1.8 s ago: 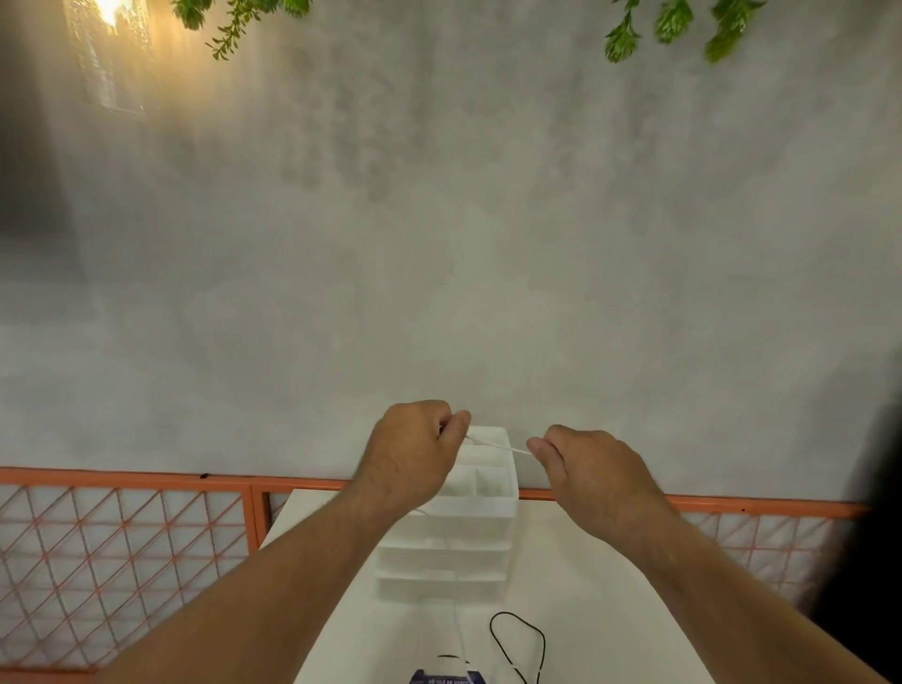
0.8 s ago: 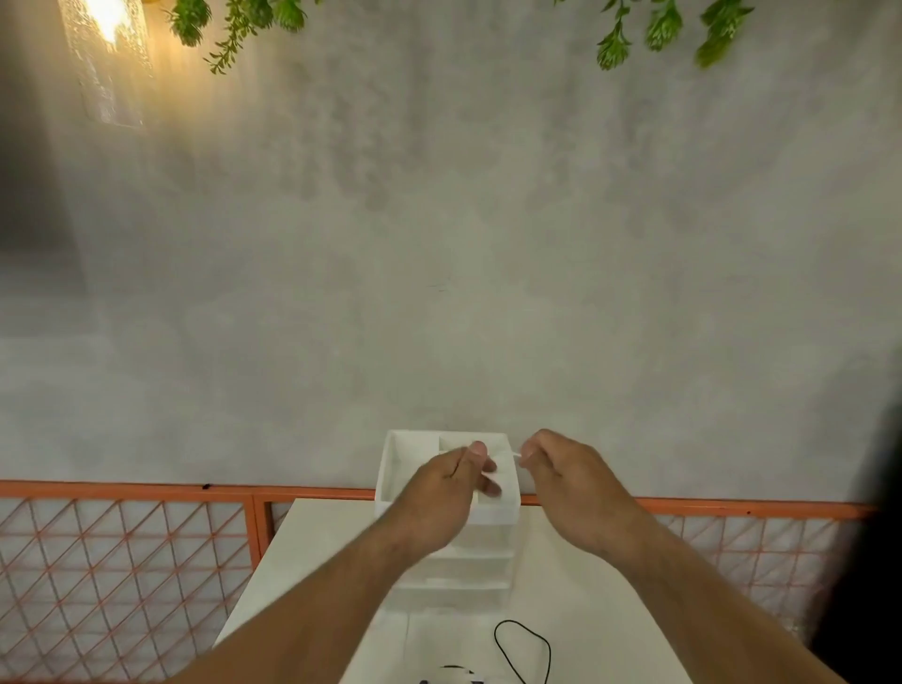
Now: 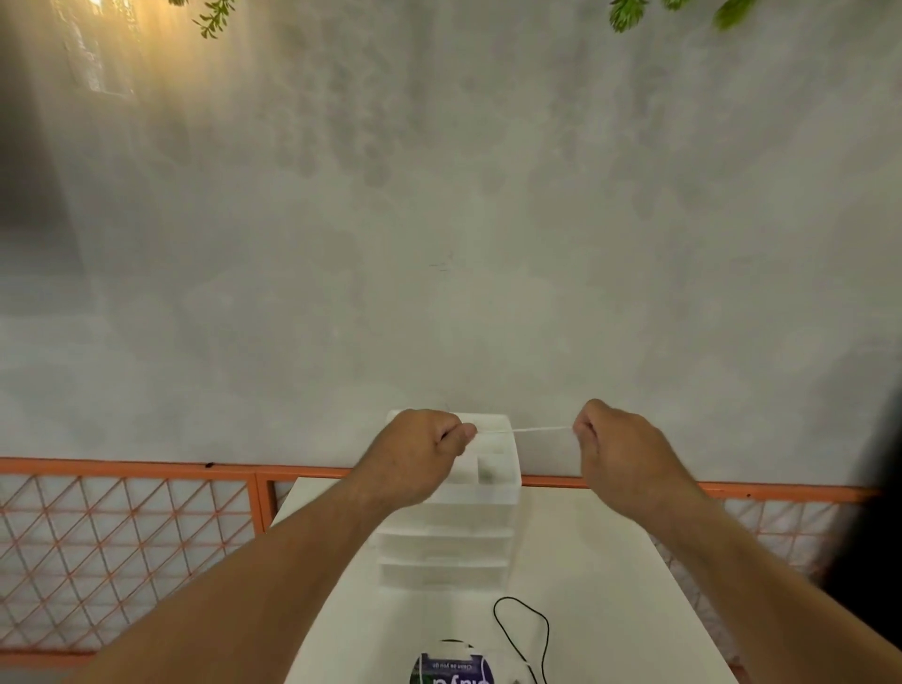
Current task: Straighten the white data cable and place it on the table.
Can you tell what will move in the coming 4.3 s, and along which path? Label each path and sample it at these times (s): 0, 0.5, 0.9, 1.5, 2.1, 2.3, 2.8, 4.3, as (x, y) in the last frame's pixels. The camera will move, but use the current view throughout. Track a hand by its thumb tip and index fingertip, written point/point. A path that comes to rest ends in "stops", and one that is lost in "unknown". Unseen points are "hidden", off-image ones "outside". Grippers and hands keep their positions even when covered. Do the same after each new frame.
white data cable: (524, 430) (514, 412) (514, 388) (528, 419) (508, 398) (504, 403) (479, 418) outside
left hand: (469, 419)/(455, 454) (487, 394)/(467, 432) (496, 373)/(483, 412) (418, 392)/(397, 429) (488, 372)/(462, 415) (493, 370)/(472, 411) (419, 406)/(399, 444) outside
right hand: (587, 423)/(586, 440) (571, 438)/(565, 416) (527, 394)/(510, 415) (642, 421)/(638, 450) (508, 434)/(553, 368) (511, 411)/(495, 432) (541, 402)/(538, 430) outside

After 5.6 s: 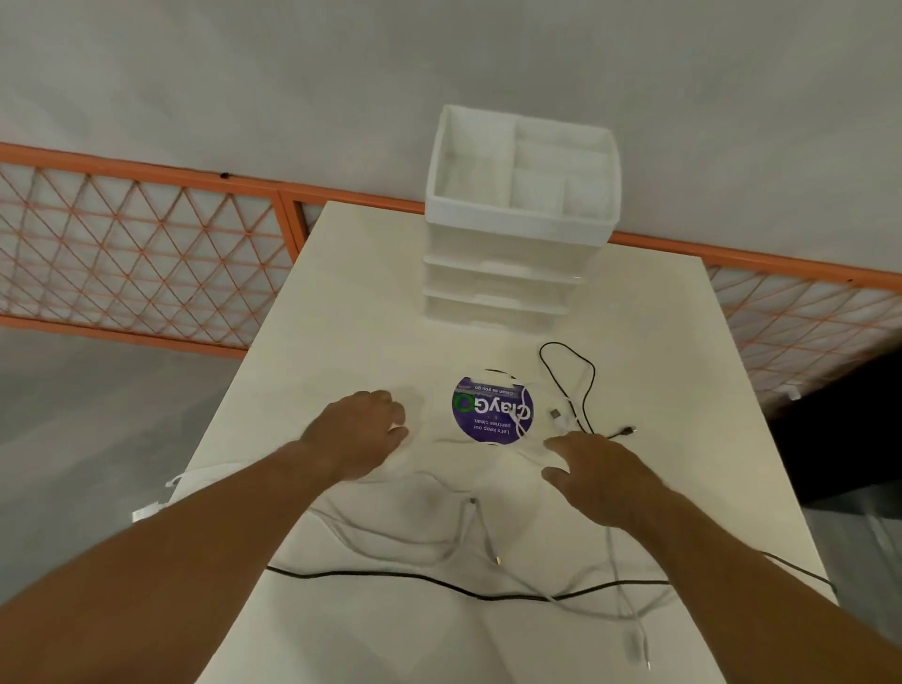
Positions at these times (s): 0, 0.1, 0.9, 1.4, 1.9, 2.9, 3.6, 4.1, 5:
white data cable: (458, 441) (491, 442) (550, 455) (550, 455) hidden hidden hidden hidden hidden
white data cable: (524, 429) (524, 429) (534, 446) (585, 321) (658, 199) (664, 89) (583, 183) (583, 183) (655, 99)
left hand: (406, 422)/(403, 421) (440, 416)/(432, 418) (504, 398)/(502, 410) (593, 305)/(586, 308) (659, 139)/(667, 179) outside/(634, 57) (452, 92)/(406, 151) (421, 95)/(449, 144) (680, 13)/(604, 101)
right hand: (543, 464)/(543, 435) (562, 460)/(558, 441) (581, 435)/(566, 417) (622, 324)/(605, 318) (706, 181)/(696, 209) (741, 34)/(734, 122) (764, 177)/(793, 244) (722, 90)/(710, 164) (717, 50)/(730, 136)

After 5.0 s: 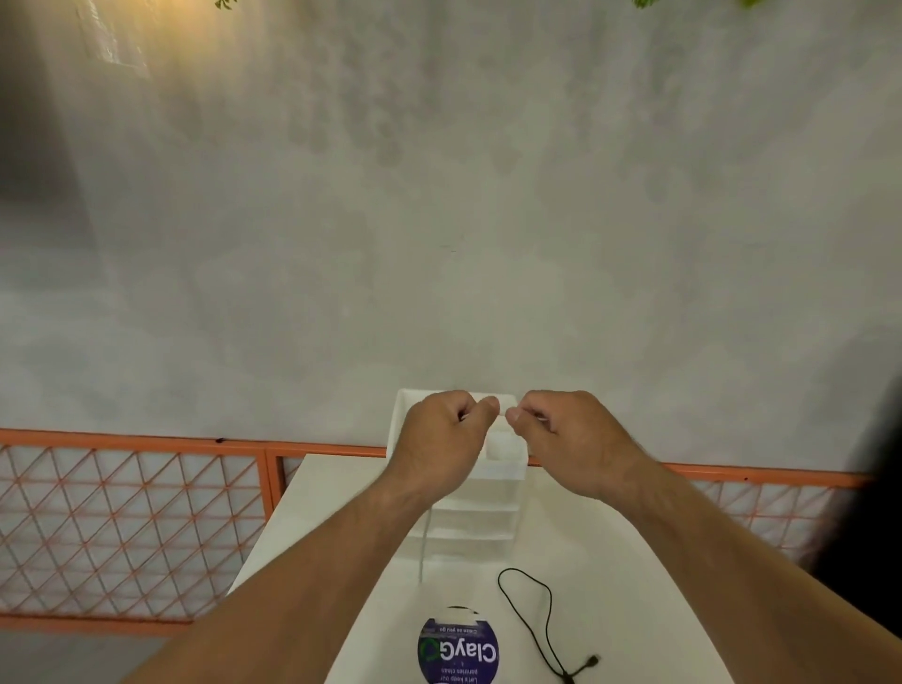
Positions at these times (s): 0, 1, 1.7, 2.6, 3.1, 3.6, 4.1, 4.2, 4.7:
white data cable: (502, 415) (485, 429) (492, 419) (491, 437) (471, 432) (483, 437) (481, 426) (475, 430) (435, 474)
left hand: (492, 393)/(465, 432) (425, 417)/(411, 452) (493, 399)/(479, 436) (397, 412)/(381, 448) (471, 411)/(462, 448) (435, 421)/(404, 455) (395, 409)/(369, 440) (384, 413)/(363, 443) (323, 462)/(309, 470)
right hand: (512, 406)/(531, 440) (542, 409)/(554, 447) (496, 411)/(496, 445) (591, 445)/(587, 472) (478, 428)/(462, 456) (531, 426)/(548, 455) (566, 415)/(588, 448) (564, 421)/(587, 453) (543, 464)/(564, 497)

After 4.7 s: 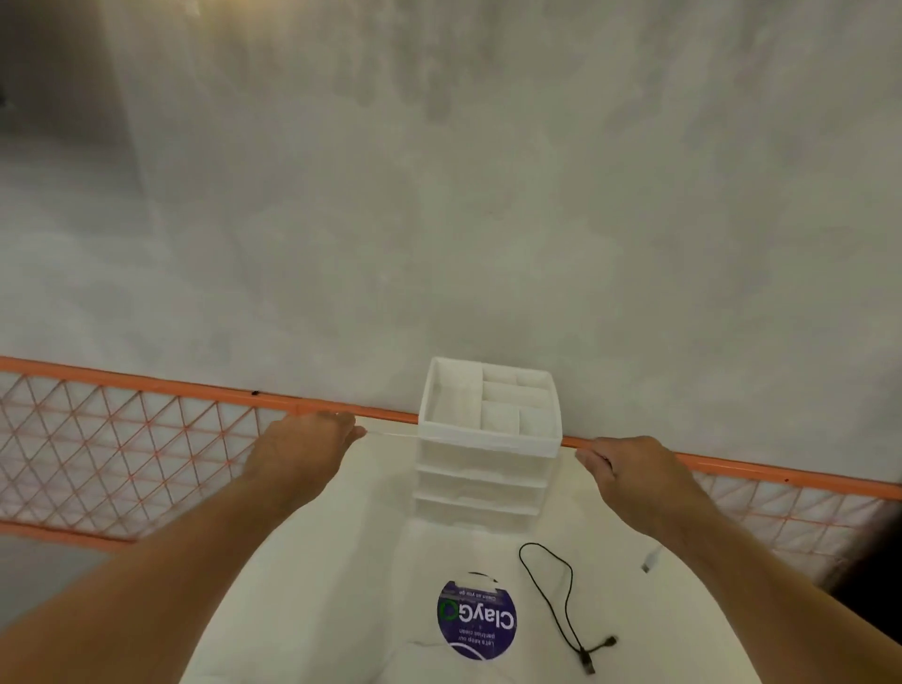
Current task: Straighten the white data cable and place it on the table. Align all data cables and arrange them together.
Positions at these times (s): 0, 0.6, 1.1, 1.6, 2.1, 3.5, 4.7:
white data cable: (472, 443) (378, 619) (337, 629) (324, 683) (326, 677) hidden hidden
bundle of white and black cables: hidden outside outside outside outside outside (435, 528)
left hand: (361, 421)/(345, 428) (193, 616)/(219, 607) (150, 661)/(186, 649) outside outside outside (298, 505)/(276, 505)
right hand: (585, 443)/(606, 479) (544, 627)/(540, 644) (484, 623)/(476, 607) (474, 664)/(474, 661) outside outside (536, 545)/(564, 572)

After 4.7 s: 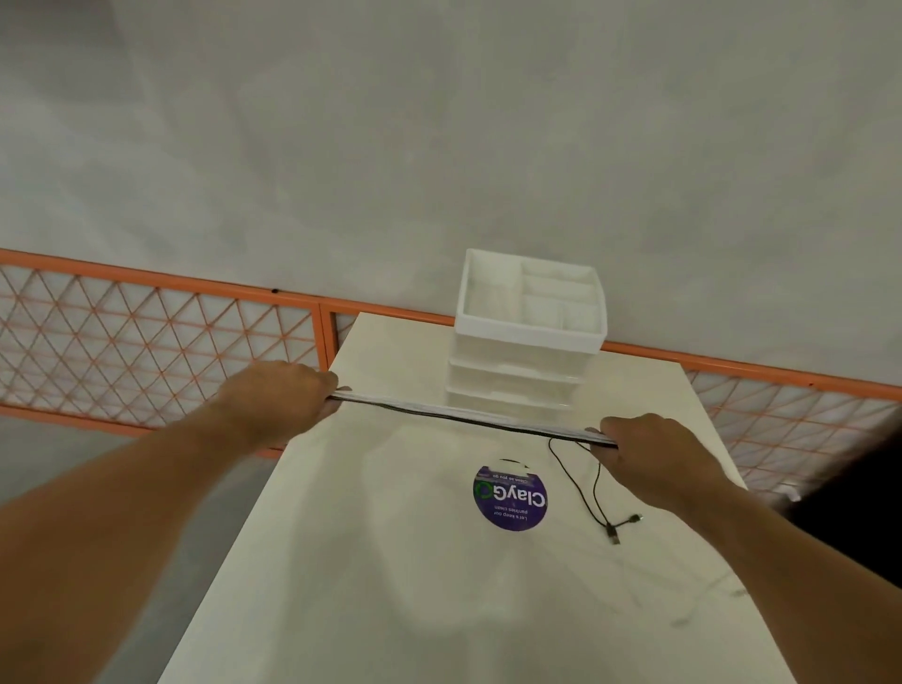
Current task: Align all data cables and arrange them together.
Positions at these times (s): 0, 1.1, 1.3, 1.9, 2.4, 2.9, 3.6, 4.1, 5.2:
bundle of white and black cables: (472, 417) (515, 358) (505, 355) (474, 357) (495, 367) (507, 393) (477, 348) (474, 365) (479, 550)
left hand: (346, 389)/(322, 390) (494, 351)/(464, 362) (466, 347)/(438, 355) (322, 339)/(297, 341) (349, 339)/(327, 347) (470, 369)/(461, 375) (361, 334)/(339, 347) (318, 345)/(293, 361) (324, 523)/(316, 513)
right hand: (588, 430)/(618, 454) (551, 360)/(531, 356) (552, 356)/(538, 351) (634, 356)/(618, 354) (642, 381)/(640, 353) (497, 398)/(499, 355) (611, 345)/(604, 341) (644, 363)/(633, 370) (605, 550)/(629, 568)

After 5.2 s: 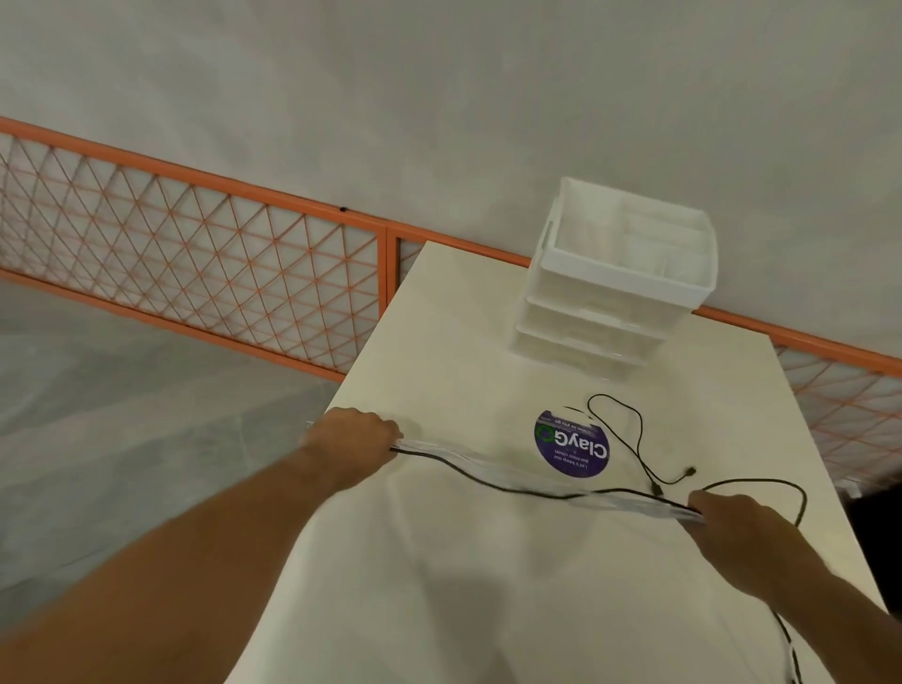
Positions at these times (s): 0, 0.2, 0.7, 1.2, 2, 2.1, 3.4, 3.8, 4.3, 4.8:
bundle of white and black cables: (543, 488) (545, 523) (534, 486) (527, 397) (551, 327) (559, 320) (582, 223) (584, 226) (572, 256) (561, 283)
left hand: (397, 438)/(388, 428) (405, 435)/(409, 437) (434, 383)/(430, 369) (453, 265)/(433, 260) (532, 163)/(520, 143) (541, 160)/(532, 135) (513, 151)/(492, 131) (478, 122)/(433, 135) (405, 107)/(363, 124) (383, 111)/(346, 134)
right hand: (680, 510)/(707, 531) (667, 546)/(682, 563) (638, 555)/(659, 562) (615, 496)/(631, 511) (567, 379)/(582, 343) (561, 352)/(565, 326) (621, 246)/(662, 289) (678, 277)/(710, 316) (714, 335)/(739, 371) (702, 369)/(727, 401)

